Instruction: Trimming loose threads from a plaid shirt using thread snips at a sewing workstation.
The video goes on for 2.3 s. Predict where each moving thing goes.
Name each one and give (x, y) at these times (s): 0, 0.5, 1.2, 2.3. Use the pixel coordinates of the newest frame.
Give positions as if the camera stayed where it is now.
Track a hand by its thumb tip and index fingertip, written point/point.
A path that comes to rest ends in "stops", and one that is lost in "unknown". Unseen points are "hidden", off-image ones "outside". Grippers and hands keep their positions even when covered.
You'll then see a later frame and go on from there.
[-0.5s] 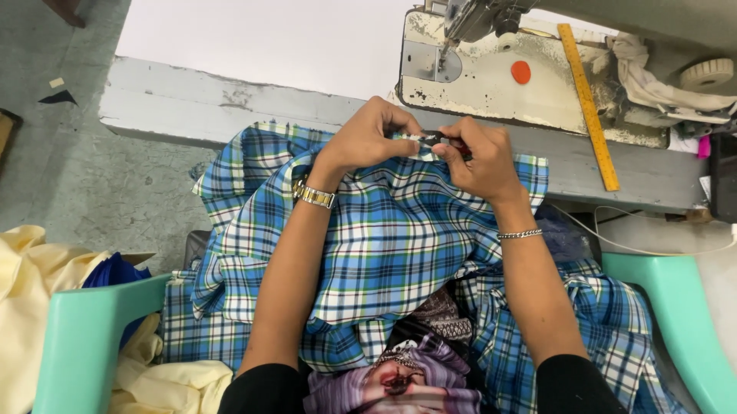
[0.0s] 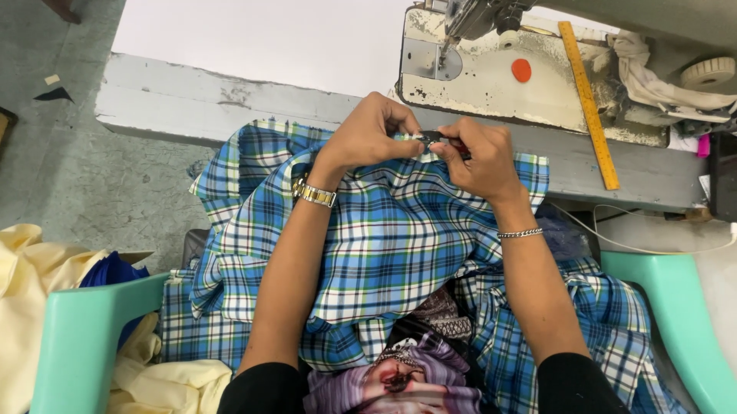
red and black thread snips: (441, 139) (439, 140) (431, 139) (445, 162)
left hand: (429, 148)/(424, 148) (431, 154)/(426, 146) (429, 154)/(423, 142) (398, 127)/(391, 108)
right hand: (431, 141)/(443, 134) (427, 144)/(440, 134) (423, 140)/(432, 134) (420, 168)/(433, 159)

